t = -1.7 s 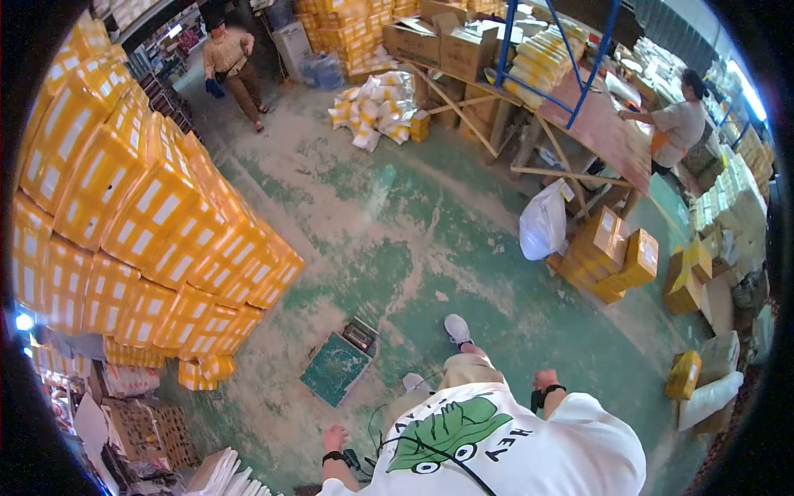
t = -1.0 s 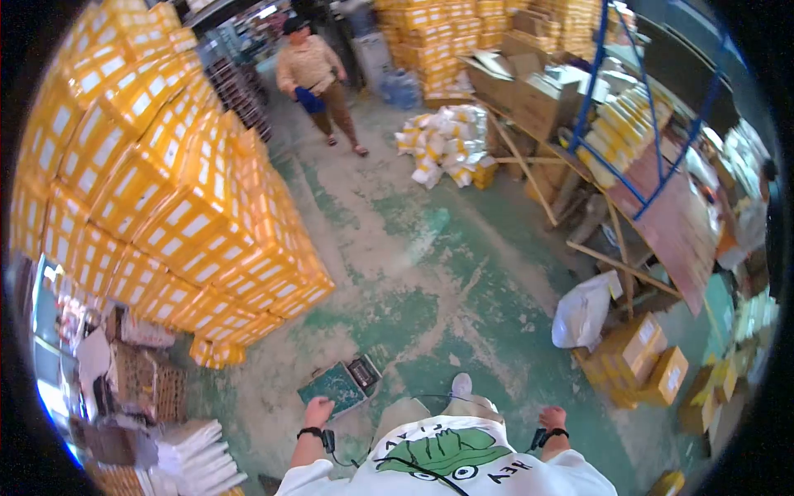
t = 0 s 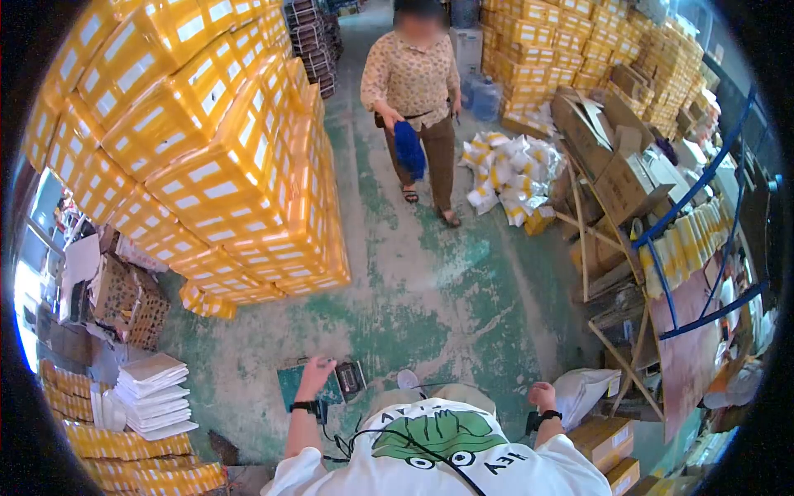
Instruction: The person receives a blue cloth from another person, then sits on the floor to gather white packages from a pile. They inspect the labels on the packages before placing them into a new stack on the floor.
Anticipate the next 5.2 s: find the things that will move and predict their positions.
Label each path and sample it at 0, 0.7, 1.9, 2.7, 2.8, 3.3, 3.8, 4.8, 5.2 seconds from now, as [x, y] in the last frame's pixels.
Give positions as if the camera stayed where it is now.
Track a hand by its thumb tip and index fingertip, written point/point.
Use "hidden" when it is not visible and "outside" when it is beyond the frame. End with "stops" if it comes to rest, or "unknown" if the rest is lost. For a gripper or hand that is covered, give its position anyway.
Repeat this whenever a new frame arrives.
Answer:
blue cloth: [408, 149] [475, 180] [551, 300] [588, 385] [589, 377] [624, 295] [604, 221] [474, 94] [492, 54]
left hand: [336, 363]/[325, 357] [459, 238]/[426, 222] [470, 359]/[456, 343] [438, 374]/[424, 350] [430, 366]/[417, 340] [473, 329]/[466, 309] [455, 281]/[450, 265] [436, 176]/[433, 170] [467, 130]/[465, 125]
right hand: [532, 388]/[533, 386] [509, 267]/[507, 253] [464, 352]/[459, 340] [488, 367]/[493, 341] [498, 358]/[508, 341] [531, 331]/[538, 316] [528, 289]/[533, 272] [491, 188]/[494, 179] [485, 154]/[484, 137]

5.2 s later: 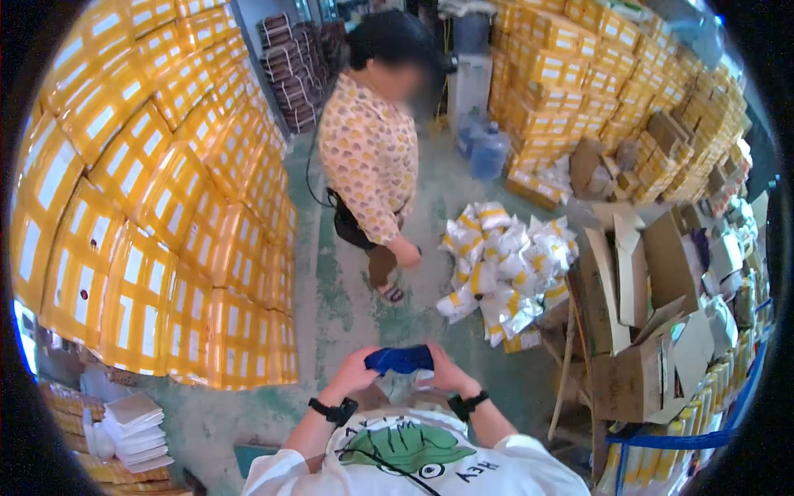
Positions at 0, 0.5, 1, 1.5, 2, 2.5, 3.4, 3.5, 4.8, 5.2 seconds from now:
blue cloth: [399, 360] [394, 342] [421, 344] [361, 370] [371, 399] [386, 417] [376, 373] [393, 357] [457, 291] [581, 300]
left hand: [383, 371]/[384, 353] [384, 343]/[381, 324] [382, 370]/[385, 336] [363, 382]/[360, 358] [360, 418]/[360, 394] [371, 427]/[378, 416] [364, 394]/[379, 380] [385, 376]/[398, 363] [454, 299]/[452, 293] [441, 294]/[443, 287]
right hand: [417, 383]/[426, 343] [416, 358]/[422, 343] [433, 352]/[440, 321] [366, 391]/[392, 358] [360, 430]/[392, 395] [366, 437]/[393, 400] [363, 386]/[396, 356] [387, 366]/[415, 340] [462, 297]/[477, 275] [600, 292]/[601, 287]

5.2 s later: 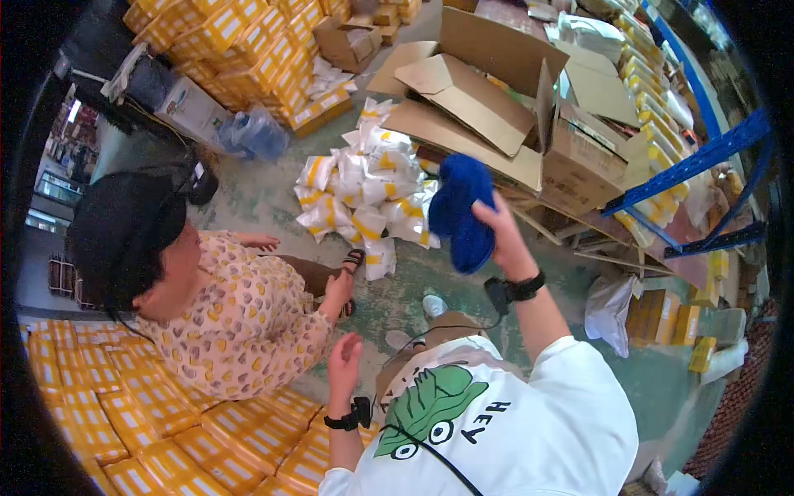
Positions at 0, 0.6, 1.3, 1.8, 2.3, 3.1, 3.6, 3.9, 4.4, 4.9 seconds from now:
blue cloth: [463, 211] [488, 129] [497, 126] [475, 140] [475, 140] [475, 140] [475, 140] [475, 140] [475, 140] hidden
left hand: [360, 345]/[354, 333] [374, 337]/[363, 325] [353, 332]/[336, 323] [333, 408]/[322, 404] [296, 440]/[293, 439] [189, 302]/[188, 298] [198, 201]/[204, 183] [182, 171]/[192, 157] [186, 160]/[204, 146] [215, 142]/[221, 135]
right hand: [474, 205]/[468, 186] [481, 127]/[503, 106] [492, 149]/[504, 130] [386, 268]/[387, 272] [290, 343]/[300, 345] [257, 226]/[260, 228] [229, 151]/[232, 152] [230, 135]/[233, 136] [229, 136]/[232, 138] [246, 193]/[251, 194]

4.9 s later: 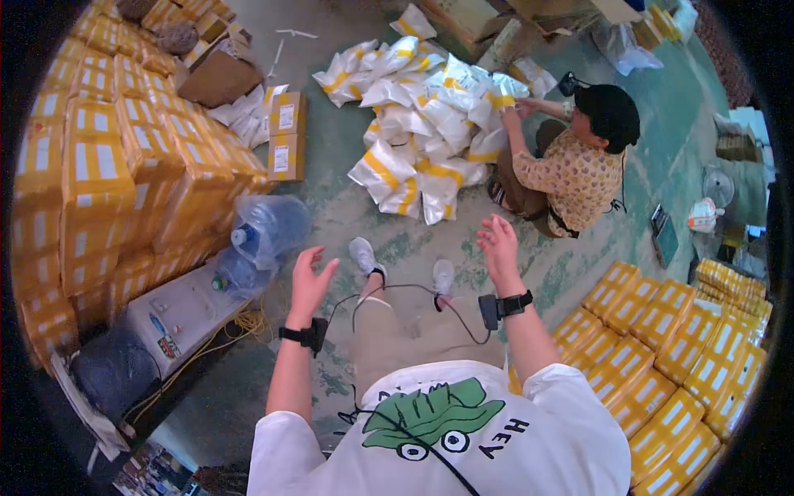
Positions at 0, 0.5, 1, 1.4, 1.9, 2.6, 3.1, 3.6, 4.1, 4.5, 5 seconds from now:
white package with yellow tape: [381, 170] [381, 170] [381, 170] [382, 160] [377, 168] [354, 189] [339, 212] [339, 213] [345, 221] stops
white package with yellow tape: [402, 198] [402, 198] [402, 198] [402, 198] [402, 198] [402, 198] [402, 198] [402, 198] [393, 199] [393, 204] [356, 202]
left hand: [336, 264]/[322, 249] [356, 212]/[351, 203] [351, 174]/[347, 169] [335, 187]/[330, 184] [309, 218]/[301, 216] [308, 227]/[299, 223] [304, 237]/[295, 235] [312, 228]/[301, 223] [324, 214]/[314, 207] [324, 214]/[315, 206] [350, 218]/[339, 202]
right hand: [497, 220]/[493, 216] [430, 211]/[427, 210] [406, 183]/[410, 182] [398, 174]/[416, 172] [386, 192]/[391, 184] [358, 200]/[357, 192] [357, 214]/[355, 206] [358, 223]/[351, 210] [395, 187]/[399, 174] [387, 189]/[391, 185] [364, 189]/[364, 188]

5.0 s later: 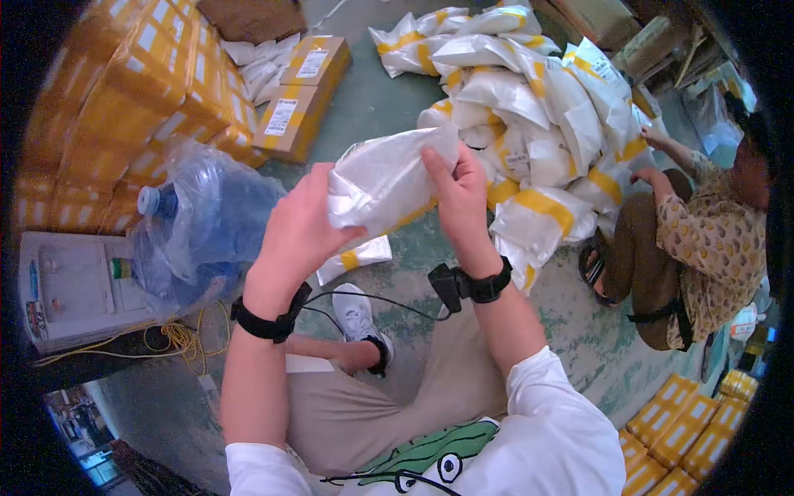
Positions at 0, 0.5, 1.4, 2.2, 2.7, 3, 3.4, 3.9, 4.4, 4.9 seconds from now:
white package with yellow tape: [354, 257] [354, 257] [354, 257] [354, 257] [354, 257] [346, 241] [342, 240] [341, 236] [390, 173] [352, 201]
white package with yellow tape: [388, 181] [376, 203] [395, 240] [358, 189] [326, 182] [329, 174] stops
left hand: [356, 227]/[340, 173] [325, 205]/[324, 196] [356, 245]/[358, 205] [198, 214]/[193, 201] [192, 232]/[183, 221] [207, 219]/[198, 210] [219, 228]/[211, 215] [302, 274]/[295, 200] [341, 210]/[331, 170] [306, 183]/[305, 185]
right hand: [421, 153]/[419, 154] [454, 178]/[445, 181] [433, 210]/[409, 209] [362, 181]/[359, 172] [348, 185]/[361, 171] [362, 254]/[376, 240] [354, 255]/[355, 253] [326, 220]/[345, 214] [434, 108]/[413, 115] [413, 154]/[371, 161]

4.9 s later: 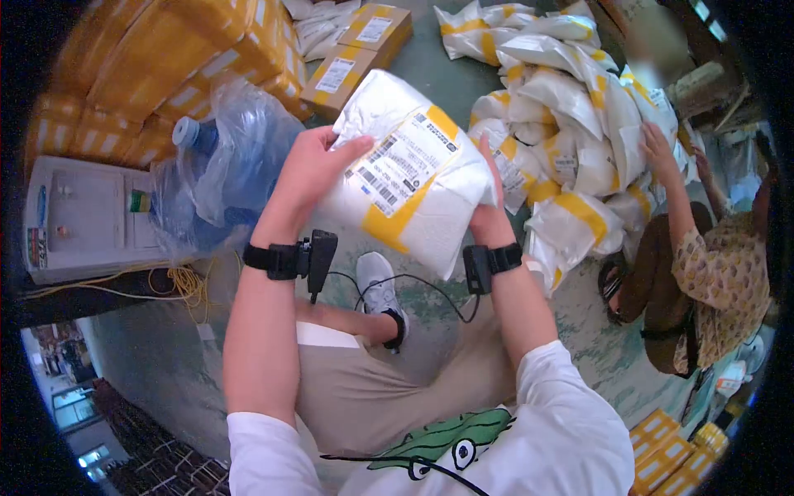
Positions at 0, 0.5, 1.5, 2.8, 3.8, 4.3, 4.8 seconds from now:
white package with yellow tape: [407, 171] [395, 145] [398, 202] [387, 201] [368, 148] stops
white package with yellow tape: [506, 159] [506, 159] [506, 159] [506, 159] [506, 159] [506, 159] [486, 158]
left hand: [371, 141]/[367, 144] [317, 98]/[333, 98] [407, 159]/[401, 139] [333, 118]/[319, 106] [253, 132]/[243, 121] [300, 120]/[293, 110] [283, 134]/[279, 128]
right hand: [479, 136]/[436, 134] [475, 175]/[452, 161] [460, 239]/[448, 207] [428, 203]/[416, 197] [382, 169]/[380, 180] [510, 177]/[493, 186] [502, 167]/[488, 169]

